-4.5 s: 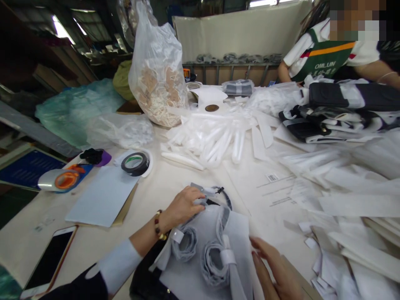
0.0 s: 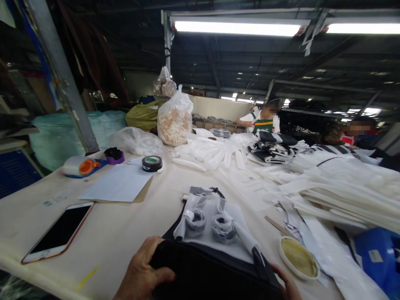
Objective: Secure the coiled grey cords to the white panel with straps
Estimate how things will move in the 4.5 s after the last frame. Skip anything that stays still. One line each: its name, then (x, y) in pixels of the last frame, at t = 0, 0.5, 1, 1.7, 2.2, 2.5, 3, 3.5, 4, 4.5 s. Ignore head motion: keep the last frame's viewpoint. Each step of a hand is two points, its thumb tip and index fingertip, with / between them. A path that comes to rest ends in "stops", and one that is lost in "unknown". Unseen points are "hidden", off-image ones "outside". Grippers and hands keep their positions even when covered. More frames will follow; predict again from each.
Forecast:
black bag with white panel: (209, 248) (205, 242) (210, 235) (211, 229) stops
coiled grey cord with white wrap: (224, 227) (225, 229) (229, 230) (225, 232) (220, 234) (220, 236) (223, 237) stops
left hand: (155, 271)/(155, 251) (154, 274)/(160, 246) (181, 225)/(183, 214) (237, 220)/(225, 218) (223, 230)/(218, 216) (222, 228)/(212, 202) (227, 228)/(222, 199) (231, 229)/(226, 211) (231, 211)/(225, 214) (231, 214)/(226, 213)

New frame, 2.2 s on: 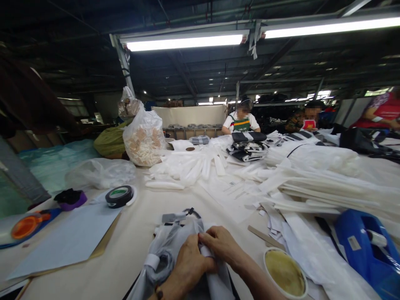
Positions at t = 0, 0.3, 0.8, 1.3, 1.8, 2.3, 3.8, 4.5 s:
coiled grey cord with white wrap: (202, 260) (203, 262) (206, 262) (205, 260) (204, 260) (204, 261) (202, 268) (204, 270)
left hand: (196, 264)/(191, 244) (195, 261)/(185, 228) (199, 261)/(194, 221) (205, 259)/(200, 235) (201, 237)/(198, 241) (201, 241)/(200, 239) (198, 250)/(198, 252) (198, 251)/(196, 250)
right hand: (190, 229)/(194, 240) (189, 232)/(196, 238) (197, 223)/(198, 233) (192, 220)/(197, 231) (187, 220)/(193, 231) (182, 225)/(190, 233) (178, 227)/(192, 235) (177, 228)/(192, 236)

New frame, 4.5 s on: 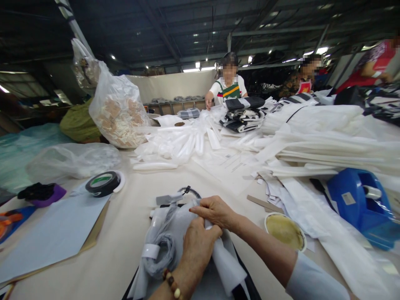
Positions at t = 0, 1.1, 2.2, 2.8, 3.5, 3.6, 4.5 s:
coiled grey cord with white wrap: (208, 242) (208, 245) (212, 246) stops
left hand: (201, 226)/(198, 225) (201, 227)/(200, 225) (204, 228)/(202, 234) (219, 240)/(213, 225) (214, 244)/(202, 224) (213, 243)/(202, 225) (210, 240)/(208, 224)
right hand: (175, 208)/(193, 214) (178, 207)/(193, 214) (189, 199)/(199, 210) (184, 204)/(197, 210) (184, 201)/(195, 207) stops

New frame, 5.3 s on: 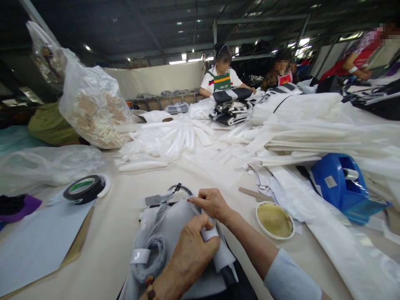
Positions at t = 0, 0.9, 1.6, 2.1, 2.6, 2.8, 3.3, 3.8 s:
coiled grey cord with white wrap: (205, 245) (204, 247) (203, 235) stops
coiled grey cord with white wrap: (148, 257) (148, 257) (148, 257) (148, 257) (145, 246) (150, 245) (151, 245) (157, 247)
left hand: (198, 236)/(198, 231) (203, 243)/(198, 238) (98, 244)/(105, 241) (107, 261)/(118, 258) (124, 239)/(128, 250) (134, 238)/(129, 247) (136, 235)/(130, 247) (139, 242)/(138, 253)
right hand: (175, 197)/(188, 203) (180, 188)/(190, 196) unknown

